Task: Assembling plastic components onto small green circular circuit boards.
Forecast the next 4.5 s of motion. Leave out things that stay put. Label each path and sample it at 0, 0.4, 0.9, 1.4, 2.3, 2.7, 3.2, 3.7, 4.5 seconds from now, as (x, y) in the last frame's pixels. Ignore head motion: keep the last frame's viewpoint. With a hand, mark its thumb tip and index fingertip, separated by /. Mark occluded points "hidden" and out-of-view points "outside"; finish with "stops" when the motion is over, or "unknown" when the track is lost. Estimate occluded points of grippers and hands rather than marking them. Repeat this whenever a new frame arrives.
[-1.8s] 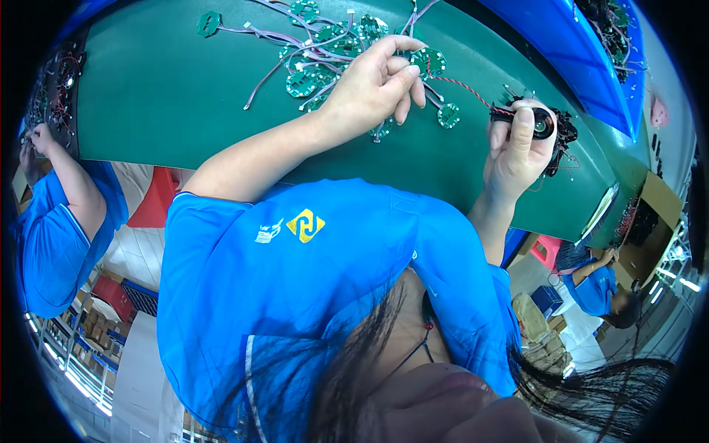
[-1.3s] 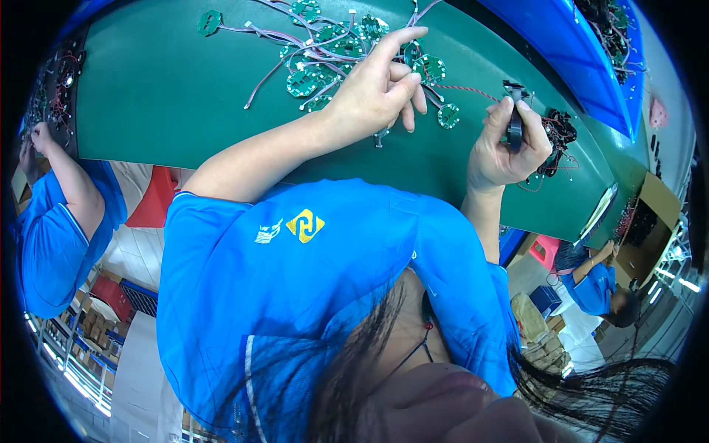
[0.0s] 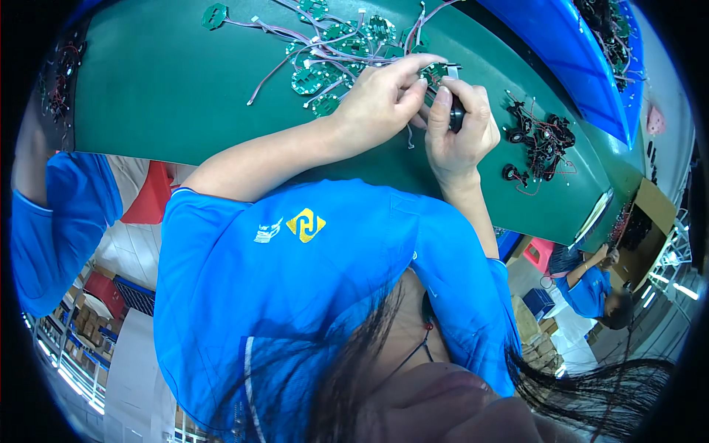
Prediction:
round green circuit board with ribbon cable: (435, 74) (433, 73) (430, 70) (426, 71) (439, 90) (450, 126) (436, 98) (436, 90) (445, 105)
black plastic component with red-black wire: (455, 106) (467, 105) (466, 99) (458, 94) (443, 128) (470, 165) (468, 92) (461, 79) (459, 73)
left hand: (424, 90)/(431, 67) (422, 89)/(427, 60) (423, 90)/(433, 64) (417, 90)/(424, 65) (428, 103)/(429, 97) (431, 147)/(415, 147) (441, 90)/(428, 112) (437, 84)/(430, 105) (436, 95)/(425, 119)
right hand: (433, 90)/(449, 82) (458, 87)/(458, 86) (454, 82)/(453, 83) (443, 71)/(446, 74) (451, 99)/(450, 96) (456, 131)/(457, 134) (488, 133)/(492, 127) (490, 103)/(490, 104) (472, 83)/(475, 83)

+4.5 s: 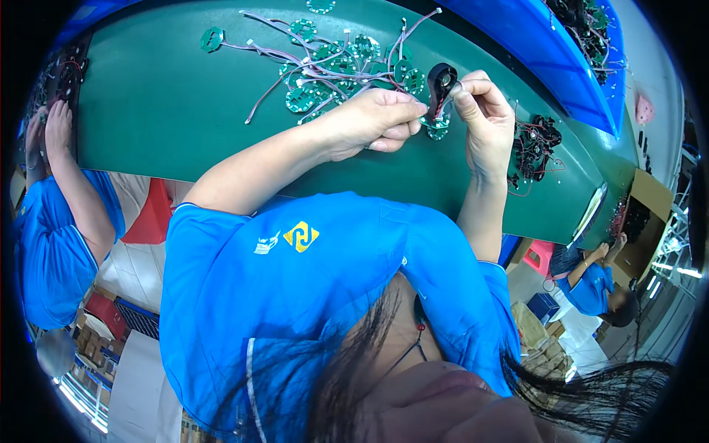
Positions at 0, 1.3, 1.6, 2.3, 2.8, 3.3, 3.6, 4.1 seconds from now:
round green circuit board with ribbon cable: (430, 115) hidden (429, 106) (425, 93) (414, 106) (550, 46) hidden hidden
black plastic component with red-black wire: (441, 84) hidden (427, 67) (415, 53) (409, 63) (564, 12) hidden hidden
right hand: (453, 93)/(456, 92) (448, 93)/(452, 94) (448, 93)/(451, 93) (428, 98)/(441, 91) (420, 111)/(428, 114) (473, 148)/(477, 145) (489, 157)/(493, 147) (538, 355)/(545, 345)

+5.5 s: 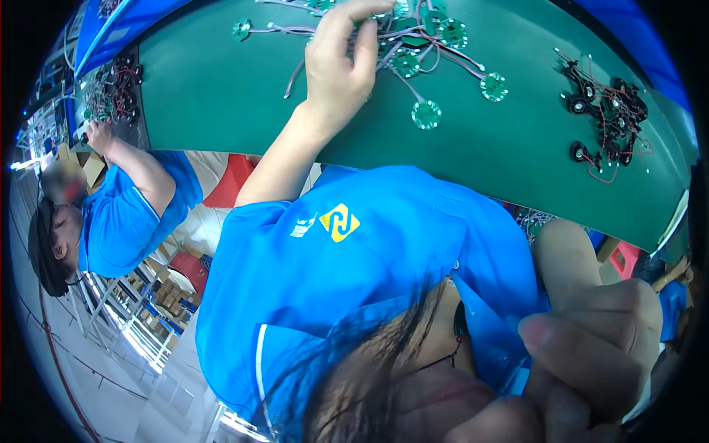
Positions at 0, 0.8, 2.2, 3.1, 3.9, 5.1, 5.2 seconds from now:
round green circuit board with ribbon cable: (494, 86) (494, 86) (483, 38) (539, 115) (473, 34) stops
black plastic component with red-black wire: hidden hidden hidden (554, 83) (612, 51) (613, 106) (610, 102)
left hand: (385, 27)/(394, 7) (397, 50)/(401, 21) (481, 40)/(486, 20) (524, 106)/(533, 108) (468, 45)/(479, 37) (468, 44)/(470, 21) (469, 46)/(471, 21)
right hand: (540, 396)/(549, 365) (587, 122)/(603, 94) (588, 133)/(591, 116) (550, 90)/(548, 62) (583, 34)/(581, 31) (607, 90)/(597, 65) (600, 84)/(591, 61)

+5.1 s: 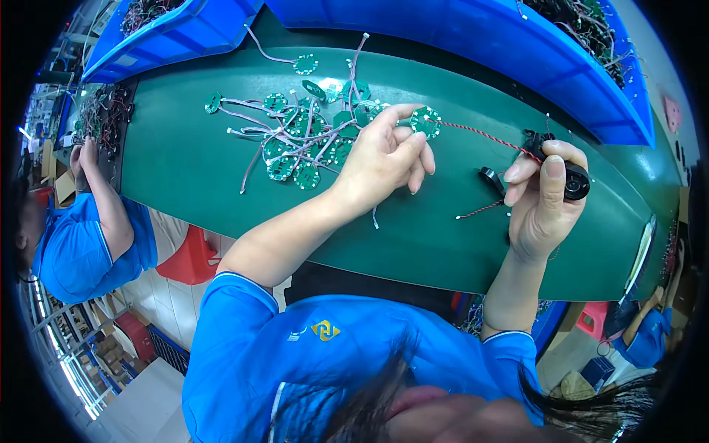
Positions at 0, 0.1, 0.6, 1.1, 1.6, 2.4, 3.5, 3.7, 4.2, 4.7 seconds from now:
round green circuit board with ribbon cable: (425, 123) (427, 124) (420, 112) (427, 121) (437, 126) (439, 135) (438, 142) (433, 132) (444, 151) (414, 110)
black plastic component with red-black wire: (563, 175) (560, 172) (554, 177) (523, 187) (485, 156) (480, 153) (474, 163) (469, 149) (470, 183) (442, 99)
left hand: (423, 136)/(425, 112) (424, 138)/(427, 113) (419, 133)/(420, 99) (422, 141)/(425, 103) (429, 146)/(434, 115) (430, 158)/(446, 125) (431, 165)/(439, 132) (426, 154)/(432, 135) (427, 157)/(410, 163) (414, 119)/(410, 137)
right hand: (557, 162)/(547, 140) (550, 158)/(541, 138) (526, 156)/(532, 142) (489, 177)/(496, 156) (458, 148)/(465, 131) (464, 141)/(466, 143) (448, 142)/(459, 140) (449, 142)/(459, 132) (457, 161)/(447, 150) (478, 154)/(474, 148)

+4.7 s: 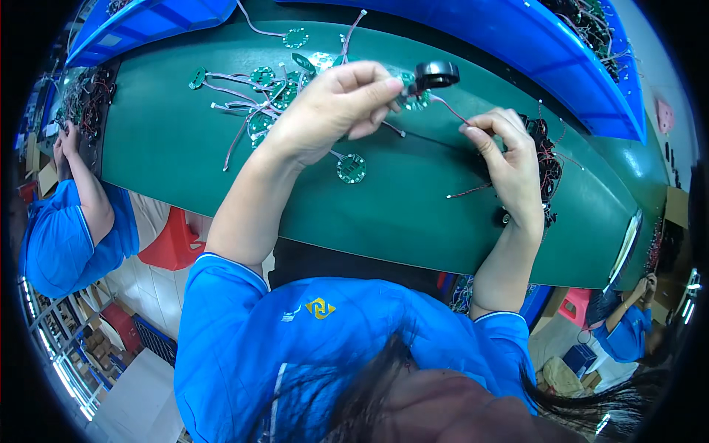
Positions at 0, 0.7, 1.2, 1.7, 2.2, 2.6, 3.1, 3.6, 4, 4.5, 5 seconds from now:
round green circuit board with ribbon cable: (405, 85) (417, 104) (422, 107) (425, 108) (424, 105) (425, 104) (444, 109) (430, 110) (427, 115) (426, 111) (440, 99)
black plastic component with red-black wire: (435, 75) (448, 94) (452, 94) (452, 95) (449, 90) (456, 90) (416, 72) (389, 83) (394, 83) (400, 64) (416, 55)
left hand: (406, 93)/(400, 112) (415, 98)/(411, 115) (419, 105)/(417, 123) (421, 109)/(423, 126) (418, 106)/(423, 119) (421, 109)/(428, 122) (420, 111)/(438, 126) (408, 109)/(424, 127) (408, 115)/(413, 136) (392, 94)/(401, 117) (411, 96)/(418, 117)
right hand: (469, 133)/(465, 127) (429, 164)/(429, 159) (468, 119)/(468, 112) (467, 120)/(469, 115) (456, 120)/(464, 120) (440, 119)/(448, 118) (445, 122)/(447, 109) (441, 126)/(446, 112) (439, 125)/(449, 125) (439, 119)/(446, 122) (443, 113)/(453, 110)

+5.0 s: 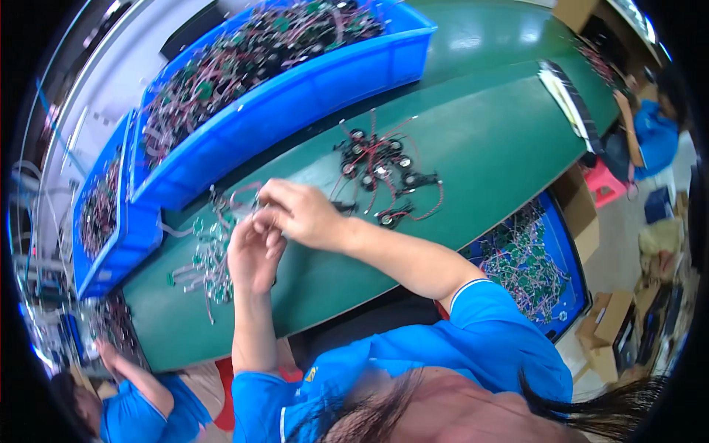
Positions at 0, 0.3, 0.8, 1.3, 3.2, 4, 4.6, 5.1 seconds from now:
round green circuit board with ribbon cable: (257, 207) (266, 193) (246, 147) hidden hidden hidden hidden hidden
black plastic component with red-black wire: (224, 203) (232, 184) (238, 114) hidden hidden hidden hidden hidden
round green circuit board with ribbon cable: hidden hidden (265, 279) (265, 279) (265, 279) (265, 279) (299, 229) (294, 228)
left hand: (247, 219)/(256, 227) (248, 205)/(257, 214) (221, 135)/(224, 141) outside (204, 211)/(194, 214) (163, 213)/(145, 202) (302, 230)/(306, 224) (291, 229)/(297, 221)
right hand: (263, 213)/(265, 206) (273, 202)/(274, 202) (292, 180)/(295, 180) (286, 171)/(288, 168) (289, 194)/(285, 194) (282, 218)/(279, 213) (354, 135)/(356, 127) (339, 193)/(334, 177)

